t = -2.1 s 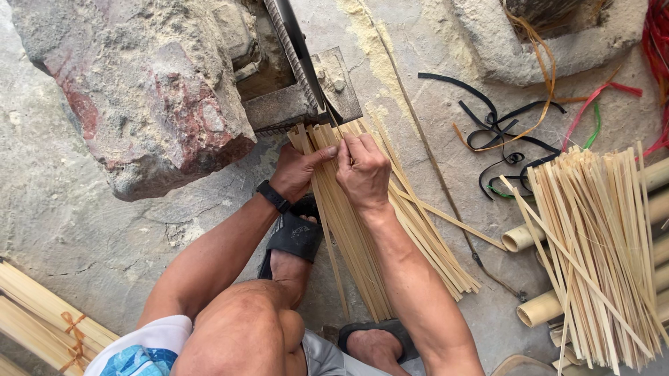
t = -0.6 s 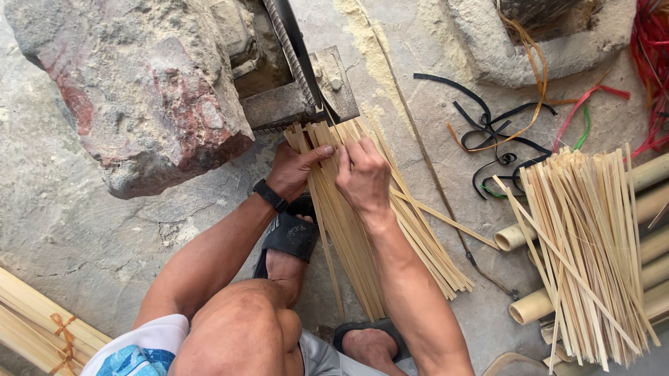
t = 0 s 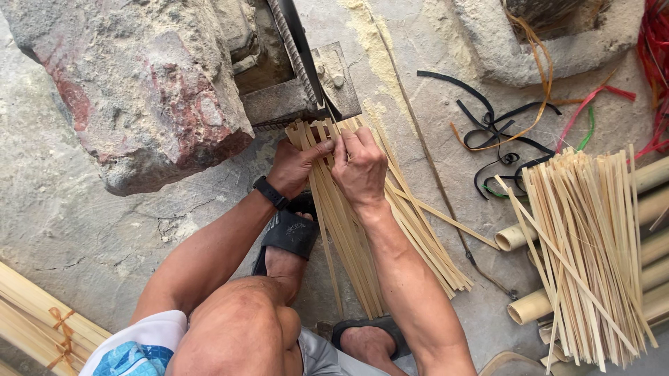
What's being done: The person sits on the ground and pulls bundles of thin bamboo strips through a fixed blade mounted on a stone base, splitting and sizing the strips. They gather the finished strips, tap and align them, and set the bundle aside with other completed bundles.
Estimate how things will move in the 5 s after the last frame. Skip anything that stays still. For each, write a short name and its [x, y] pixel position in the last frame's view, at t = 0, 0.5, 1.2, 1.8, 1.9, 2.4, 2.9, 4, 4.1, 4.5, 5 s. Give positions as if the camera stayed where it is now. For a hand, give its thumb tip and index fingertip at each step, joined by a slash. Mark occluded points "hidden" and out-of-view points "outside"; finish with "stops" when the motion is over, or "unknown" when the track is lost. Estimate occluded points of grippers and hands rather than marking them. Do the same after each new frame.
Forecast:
left hand: [329, 143]/[329, 137] [331, 150]/[332, 135] [332, 148]/[334, 134] [338, 151]/[340, 138] [333, 155]/[336, 141] [337, 154]/[337, 143] [332, 149]/[333, 140] stops
right hand: [339, 140]/[341, 136] [349, 159]/[349, 154] [347, 154]/[345, 148] [356, 164]/[354, 164] [345, 144]/[345, 146] [354, 172]/[352, 166] [361, 171]/[363, 159] [351, 183]/[352, 175] [349, 179]/[346, 173] [341, 142]/[340, 147] [349, 153]/[348, 153]

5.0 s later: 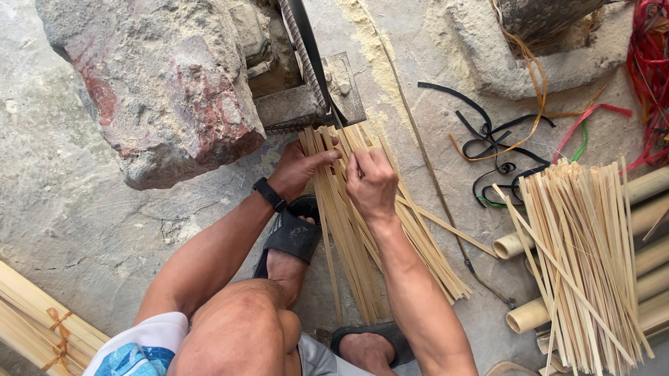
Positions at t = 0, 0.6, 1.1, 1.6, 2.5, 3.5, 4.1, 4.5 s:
right hand: [353, 157]/[352, 158] [359, 170]/[358, 166] [358, 181]/[364, 170] [346, 147]/[347, 143] [360, 186]/[363, 171] [359, 187]/[369, 167] [361, 177]/[359, 171] [348, 154]/[349, 149]

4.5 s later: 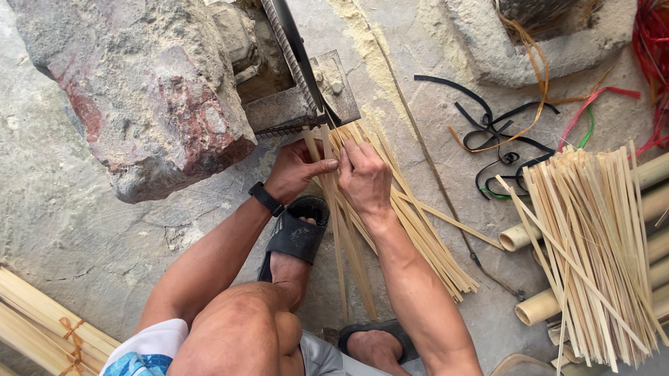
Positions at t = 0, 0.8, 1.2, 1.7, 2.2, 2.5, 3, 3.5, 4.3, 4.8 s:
bundle of thin bamboo strips: [339, 217] [347, 206] [347, 218] [344, 220] [400, 214] [400, 214] [400, 214] [398, 215] [394, 246] [664, 277]
left hand: [335, 164]/[333, 151] [330, 151]/[336, 147] [341, 157]/[343, 151] [336, 156]/[335, 151] [333, 163]/[337, 159] [337, 153]/[343, 147] [324, 148]/[325, 142] [404, 244]/[460, 208] [391, 268]/[430, 249] [518, 251]/[594, 213]
right hand: [344, 154]/[345, 149] [338, 137]/[340, 138] [355, 179]/[356, 172] [356, 164]/[359, 160] [338, 145]/[340, 144] [362, 188]/[364, 178] [348, 160]/[349, 152] [403, 248]/[385, 246] [455, 268]/[438, 249] [566, 256]/[609, 236]

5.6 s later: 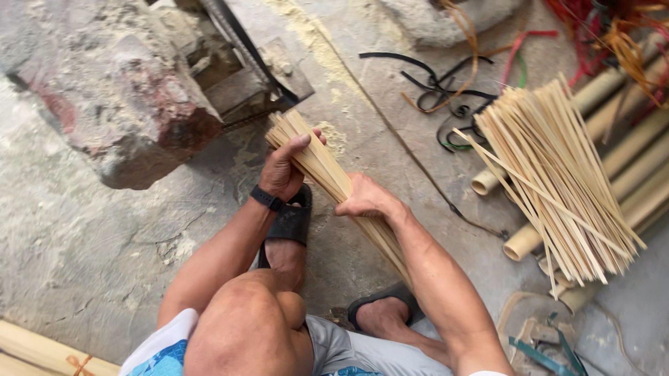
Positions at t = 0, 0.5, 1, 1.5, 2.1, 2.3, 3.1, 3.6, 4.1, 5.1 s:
bundle of thin bamboo strips: [340, 188] [321, 182] [321, 181] [324, 186] [323, 185] [319, 186] [320, 196] [324, 185] stops
single thin bamboo strip: hidden [332, 162] [322, 148] [331, 161] [327, 146] [325, 138] [341, 164] [327, 149] [333, 150] [386, 153]
left hand: [305, 138]/[312, 127] [291, 129]/[293, 122] [294, 124]/[288, 115] [291, 127]/[287, 121] [292, 128]/[287, 119] [286, 135]/[283, 126] [277, 142]/[271, 134] [294, 125]/[289, 118] stops
right hand: [337, 212]/[338, 190] [324, 151]/[324, 149] [294, 108]/[298, 111] [322, 153]/[322, 152] [313, 129]/[316, 131] [310, 125]/[314, 127] [331, 154]/[330, 156] [306, 123]/[308, 125] [318, 133]/[317, 129] [318, 133]/[318, 133]

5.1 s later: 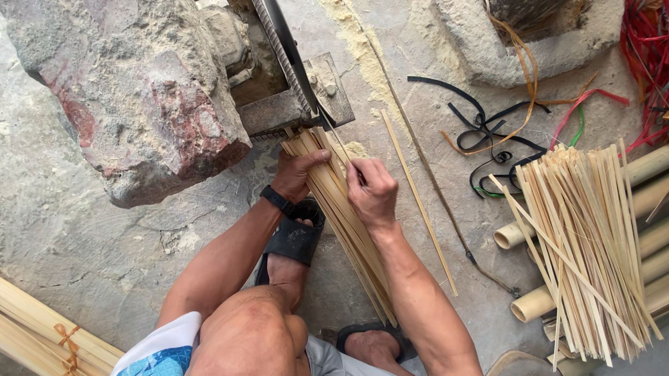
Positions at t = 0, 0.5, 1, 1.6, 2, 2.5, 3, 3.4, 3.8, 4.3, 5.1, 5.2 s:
bundle of thin bamboo strips: [343, 215] [344, 216] [342, 216] [339, 218] [346, 218] [340, 220] [331, 228] [327, 232] [325, 234] [329, 227] [340, 217] [339, 217]
left hand: [326, 153]/[323, 140] [328, 151]/[324, 139] [328, 152]/[325, 141] [326, 154]/[324, 141] [329, 155]/[327, 143] [321, 161]/[321, 143] [299, 173]/[296, 155] [289, 178]/[288, 163] [286, 181]/[284, 166] [300, 171]/[299, 156] [324, 157]/[322, 141] [325, 158]/[323, 143]
right hand: [349, 163]/[350, 163] [351, 183]/[356, 177] [337, 147]/[337, 147] [334, 142]/[335, 140] [355, 181]/[355, 174] [351, 169]/[352, 170] [344, 150]/[345, 156] [384, 186]/[382, 182] [373, 183]/[373, 179] [370, 191]/[367, 188] [354, 169]/[356, 165] [355, 181]/[358, 172]

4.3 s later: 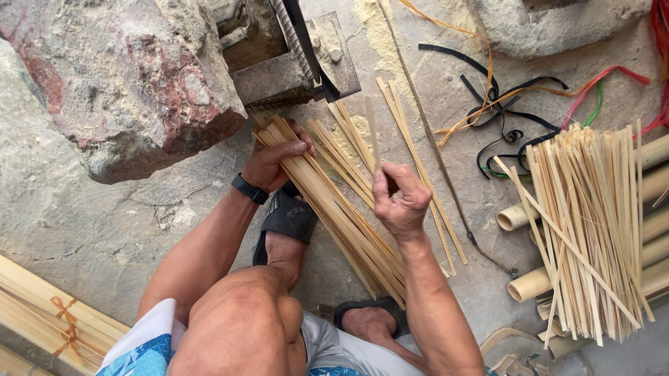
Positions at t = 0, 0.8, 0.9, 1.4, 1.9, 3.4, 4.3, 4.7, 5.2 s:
bundle of thin bamboo strips: [330, 207] [341, 196] [341, 196] [335, 202] [337, 196] stops
left hand: [300, 147]/[299, 130] [326, 131]/[325, 114] [328, 132]/[325, 116] [304, 138]/[308, 126] [322, 131]/[321, 117] [328, 126]/[329, 118] [330, 130]/[331, 117] [327, 132]/[327, 117] [323, 128]/[323, 114]
right hand: [375, 170]/[372, 167] [359, 145]/[361, 141] [360, 158]/[363, 149] [360, 146]/[362, 146] [349, 127]/[351, 131] [337, 115]/[337, 116] [346, 126]/[345, 126] [352, 161]/[349, 156] [339, 119]/[340, 119]

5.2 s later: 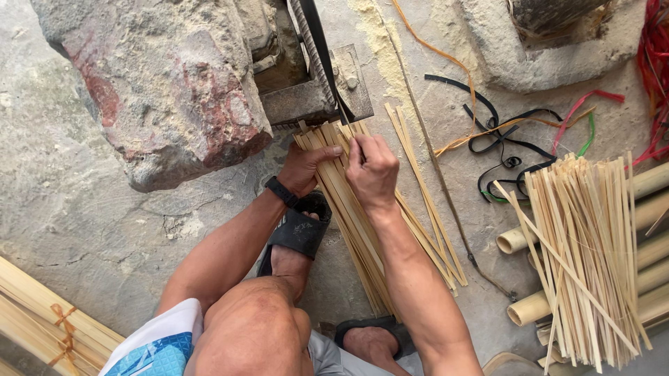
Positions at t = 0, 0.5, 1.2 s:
right hand: [353, 141]/[353, 141] [365, 180]/[363, 176] [359, 180]/[358, 174]

